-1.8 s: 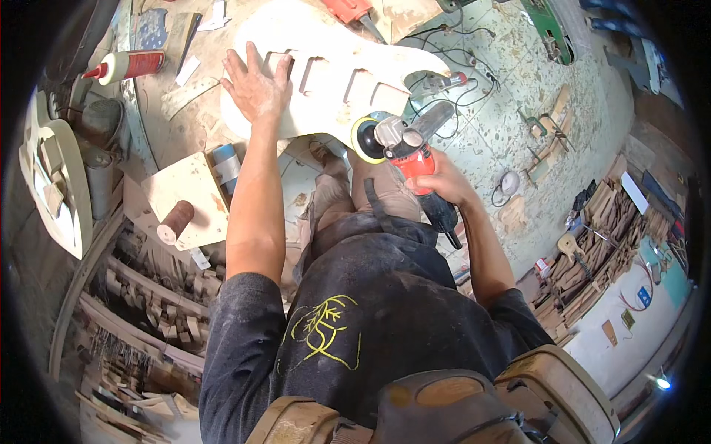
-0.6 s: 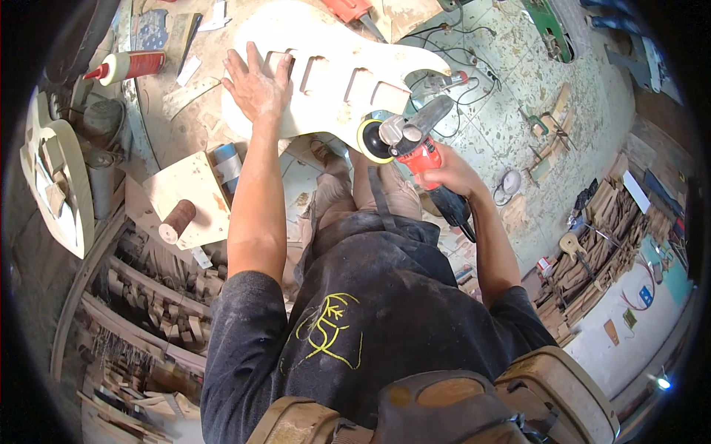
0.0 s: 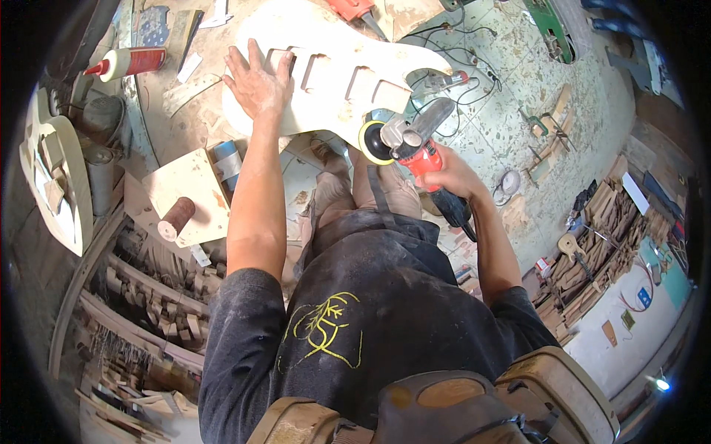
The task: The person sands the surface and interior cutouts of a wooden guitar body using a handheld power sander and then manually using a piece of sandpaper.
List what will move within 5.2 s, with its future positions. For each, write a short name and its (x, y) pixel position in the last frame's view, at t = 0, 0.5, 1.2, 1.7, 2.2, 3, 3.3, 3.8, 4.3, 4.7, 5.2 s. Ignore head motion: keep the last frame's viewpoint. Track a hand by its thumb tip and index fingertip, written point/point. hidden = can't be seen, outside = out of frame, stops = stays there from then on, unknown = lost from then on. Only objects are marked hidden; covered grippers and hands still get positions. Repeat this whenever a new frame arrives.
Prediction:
right hand: (420, 181)/(411, 147) (420, 186)/(410, 156) (437, 185)/(427, 161) (423, 181)/(413, 152) (423, 179)/(410, 150) (423, 174)/(412, 147) (425, 183)/(414, 153) (423, 181)/(412, 152) (426, 185)/(416, 156) (416, 182)/(406, 153) (433, 178)/(437, 146)

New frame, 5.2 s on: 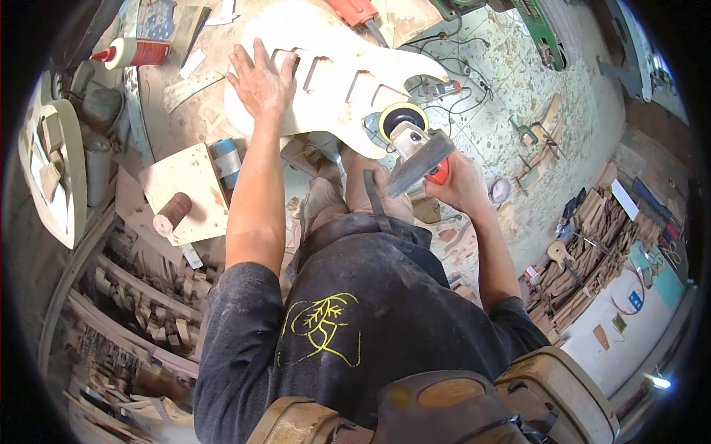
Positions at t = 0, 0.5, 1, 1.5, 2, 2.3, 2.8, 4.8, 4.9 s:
red and black power sander with yellow pad: (430, 166) (420, 158) (416, 172) (412, 171) (411, 171) (410, 168) (411, 167) (421, 161) (420, 161)
right hand: (431, 181)/(435, 151) (421, 169)/(431, 148) (410, 191)/(412, 160) (406, 186)/(405, 155) (405, 186)/(403, 156) (405, 186)/(403, 156) (406, 184)/(401, 158) (424, 179)/(411, 156) (424, 179)/(410, 157)

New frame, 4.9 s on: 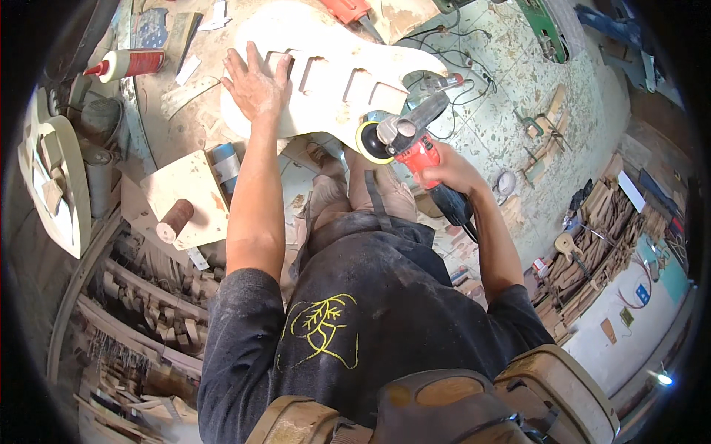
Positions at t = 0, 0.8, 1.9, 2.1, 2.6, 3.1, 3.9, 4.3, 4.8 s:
red and black power sander with yellow pad: (420, 159) (428, 157) (425, 159) (439, 167) (482, 211) (477, 227) (512, 211) (513, 206) (507, 214)
left hand: (287, 58)/(250, 43) (289, 57)/(250, 42) (288, 57)/(249, 42) (288, 57)/(250, 41) (283, 64)/(253, 52) (351, 126)/(352, 129) (294, 160)/(302, 151) (319, 197)/(316, 197) (319, 153)/(316, 156)
right hand: (423, 177)/(409, 154) (429, 176)/(419, 157) (425, 176)/(414, 157) (441, 187)/(428, 163) (471, 220)/(473, 204) (470, 231)/(468, 223) (528, 212)/(509, 204) (529, 208)/(510, 200) (521, 213)/(505, 205)

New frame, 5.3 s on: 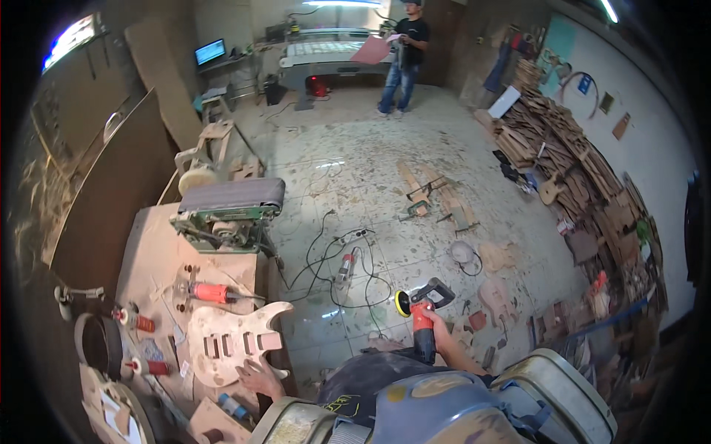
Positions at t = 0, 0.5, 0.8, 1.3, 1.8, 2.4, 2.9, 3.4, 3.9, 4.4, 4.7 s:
red and black power sander with yellow pad: (422, 317) (421, 321) (427, 312) (436, 301) (463, 314) (466, 367) (452, 364) (449, 366) (460, 370) (475, 325) (466, 303)
left hand: (259, 359)/(243, 364) (223, 325)/(236, 337) (240, 310)/(249, 323) (282, 293)/(285, 309) (331, 286)/(339, 294) (375, 258)/(377, 267) (350, 291)/(352, 298) (341, 297)/(344, 304) (357, 297)/(360, 303) (362, 275)/(365, 282) (331, 306)/(334, 313)
right hand: (423, 309)/(415, 316) (422, 313)/(414, 319) (426, 307)/(418, 314) (436, 295)/(428, 302) (456, 311)/(450, 316) (459, 363)/(454, 367) (444, 361)/(441, 364) (440, 364)/(436, 368) (452, 366)/(447, 370) (465, 321)/(460, 326) (456, 304)/(454, 309)

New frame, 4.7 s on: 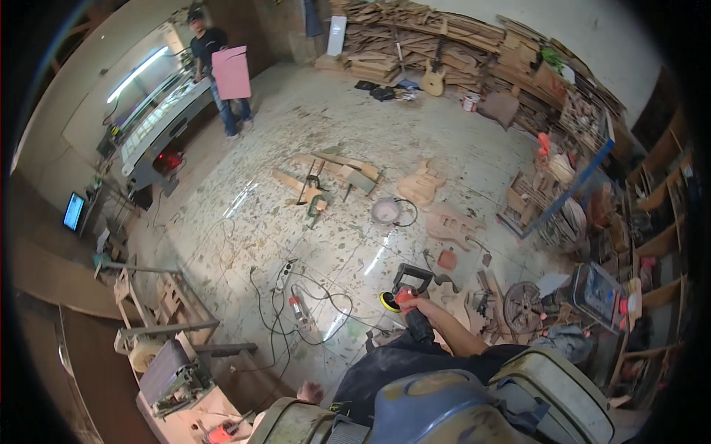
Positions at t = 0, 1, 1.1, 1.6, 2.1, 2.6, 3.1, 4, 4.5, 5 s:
red and black power sander with yellow pad: (407, 303) (339, 361) (337, 366) (319, 387) (265, 397) (213, 399) (208, 405) (206, 410) stops
left hand: (302, 375)/(308, 378) (336, 423)/(341, 426) (336, 425)/(341, 428) outside/(356, 443) outside outside (424, 401)/(433, 400) (419, 411)/(426, 402) (434, 421)/(437, 413) (436, 413)/(441, 404)
right hand: (402, 302)/(404, 306) (353, 375)/(349, 354) (351, 381)/(349, 359) (340, 394)/(324, 372) (284, 402)/(269, 386) (227, 403)/(215, 389) (217, 409)/(207, 395) (295, 420)/(275, 430) stops

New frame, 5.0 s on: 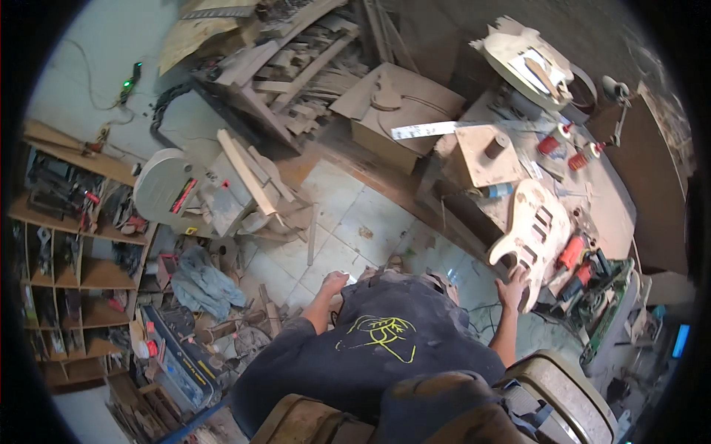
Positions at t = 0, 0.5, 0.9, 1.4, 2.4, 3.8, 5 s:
left hand: (349, 276)/(343, 282) (355, 269)/(351, 274) (336, 325)/(337, 323) (307, 275)/(310, 278) (362, 260)/(369, 262) (337, 267)/(346, 271) (415, 272)/(420, 269)
right hand: (496, 280)/(520, 263) (500, 283)/(518, 265) (458, 293)/(466, 290) (366, 189)/(365, 186) (228, 64)/(229, 60) (231, 135)/(231, 135) (323, 198)/(325, 194)

